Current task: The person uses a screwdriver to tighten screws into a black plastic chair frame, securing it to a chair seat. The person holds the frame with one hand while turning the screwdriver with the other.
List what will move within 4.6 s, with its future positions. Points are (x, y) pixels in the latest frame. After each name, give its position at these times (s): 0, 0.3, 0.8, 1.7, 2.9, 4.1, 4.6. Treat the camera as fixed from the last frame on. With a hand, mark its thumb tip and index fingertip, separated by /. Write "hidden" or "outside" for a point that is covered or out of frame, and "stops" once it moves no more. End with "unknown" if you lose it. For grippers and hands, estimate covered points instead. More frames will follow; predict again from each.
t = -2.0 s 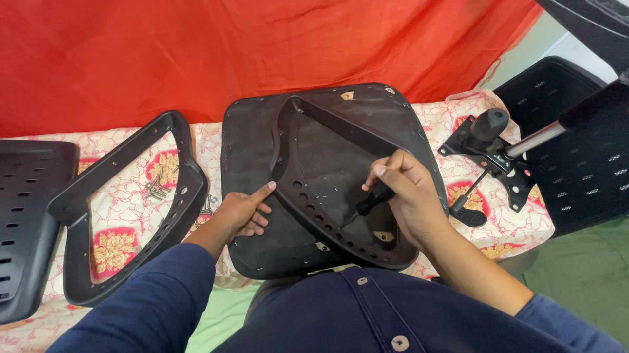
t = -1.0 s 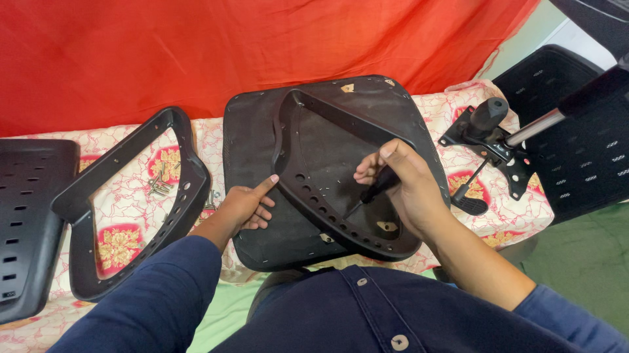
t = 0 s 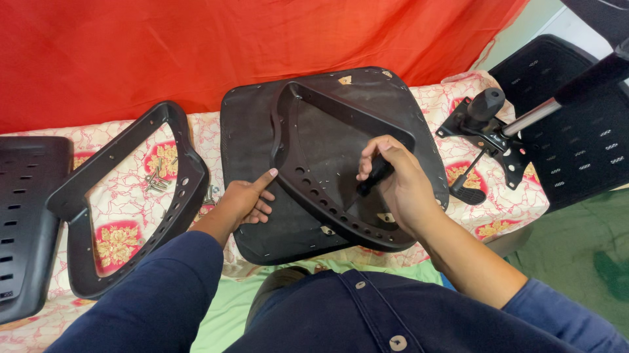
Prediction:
right hand: (384, 145)/(368, 154) (384, 148)/(370, 160) (398, 136)/(385, 151) (398, 134)/(384, 146) (382, 142)/(372, 150) (381, 149)/(381, 157) (379, 147)/(360, 155)

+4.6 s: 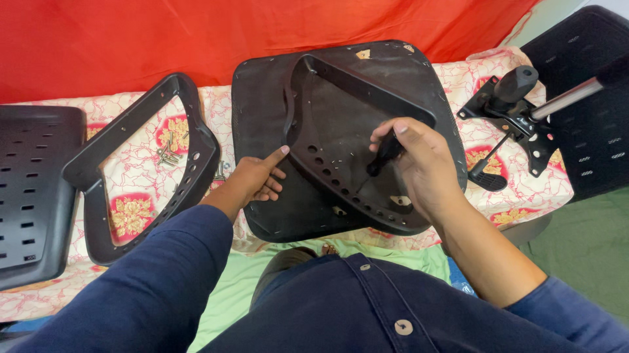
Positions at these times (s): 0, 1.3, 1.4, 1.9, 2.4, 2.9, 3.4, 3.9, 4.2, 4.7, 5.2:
black-handled screwdriver: (379, 162) (395, 169) (398, 167) (379, 159) (388, 159) (379, 168) (386, 164) (389, 167) (385, 162) (386, 170) (384, 162)
left hand: (285, 149)/(280, 178) (286, 148)/(281, 178) (286, 148)/(281, 180) (285, 146)/(281, 178) (284, 146)/(280, 178) (271, 139)/(282, 179) stops
right hand: (402, 124)/(380, 132) (413, 128)/(417, 133) (417, 125)/(418, 129) (393, 121)/(384, 133) (425, 111)/(392, 128) (384, 130)/(392, 137) (417, 123)/(396, 137) (407, 123)/(408, 132) (411, 125)/(389, 135) (399, 130)/(404, 136) (408, 128)/(399, 132)

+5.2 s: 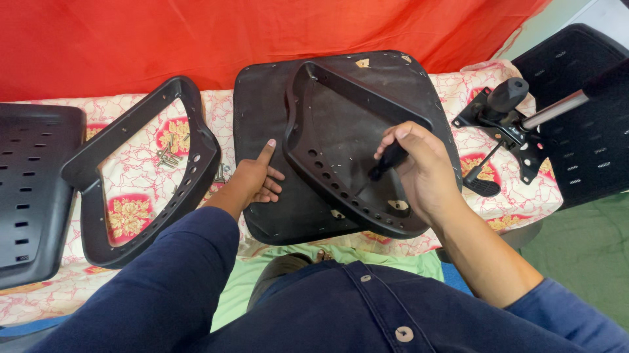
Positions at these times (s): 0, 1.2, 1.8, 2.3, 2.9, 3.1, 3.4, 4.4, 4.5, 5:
right hand: (405, 134)/(396, 139) (398, 138)/(405, 147) (413, 132)/(388, 138) (384, 138)/(397, 146) (388, 131)/(373, 142) (373, 136)/(375, 146) (378, 131)/(383, 142) (387, 132)/(386, 143) (397, 129)/(382, 143) (391, 140)/(387, 147)

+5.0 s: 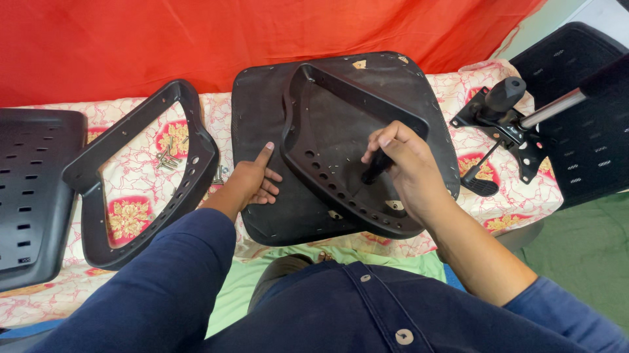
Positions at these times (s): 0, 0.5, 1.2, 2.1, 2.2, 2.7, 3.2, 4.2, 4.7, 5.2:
black-handled screwdriver: (374, 170) (382, 166) (372, 167) (379, 164) (380, 164) (381, 159) (384, 167) (379, 168) (370, 163) (379, 167)
left hand: (269, 144)/(278, 181) (278, 149)/(275, 182) (278, 150)/(275, 182) (283, 149)/(276, 184) stops
right hand: (386, 140)/(382, 146) (411, 123)/(392, 133) (372, 132)/(377, 142) (380, 130)/(387, 140) (386, 124)/(383, 136) (402, 121)/(382, 134) (396, 125)/(391, 135) (388, 128)/(388, 136) (381, 129)/(368, 140) (386, 124)/(388, 135)

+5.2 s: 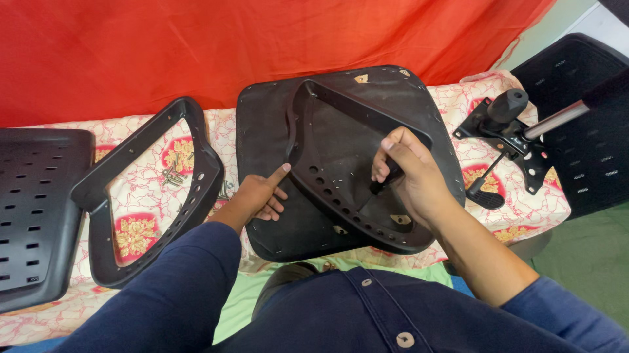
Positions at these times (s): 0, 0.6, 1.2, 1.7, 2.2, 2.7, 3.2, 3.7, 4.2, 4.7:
black-handled screwdriver: (381, 182) (376, 188) (385, 181) (388, 184) (395, 174) (395, 179) (390, 177) (389, 179) (389, 181) (384, 174)
right hand: (387, 141)/(389, 151) (375, 154)/(384, 162) (411, 144)/(391, 154) (405, 142)/(406, 153) (433, 134)/(402, 142) (413, 138)/(413, 145) (418, 138)/(403, 150) (410, 128)/(399, 145) (402, 139)/(412, 151) (410, 134)/(391, 145)

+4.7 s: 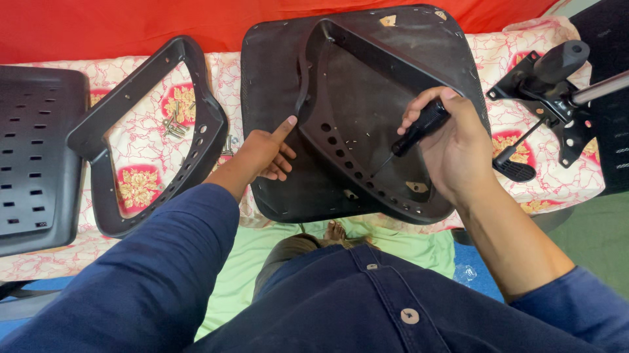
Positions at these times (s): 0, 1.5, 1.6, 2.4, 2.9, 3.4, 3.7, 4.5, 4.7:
black-handled screwdriver: (410, 138) (397, 151) (398, 149) (406, 147) (409, 142) (400, 142) (397, 135) (405, 135) (409, 140)
right hand: (448, 92)/(423, 104) (402, 105)/(406, 116) (406, 103)/(408, 117) (415, 107)/(426, 112) (444, 98)/(409, 117) (402, 108)/(412, 113) (408, 83)/(389, 108) (411, 102)/(415, 108) (418, 99)/(418, 106)

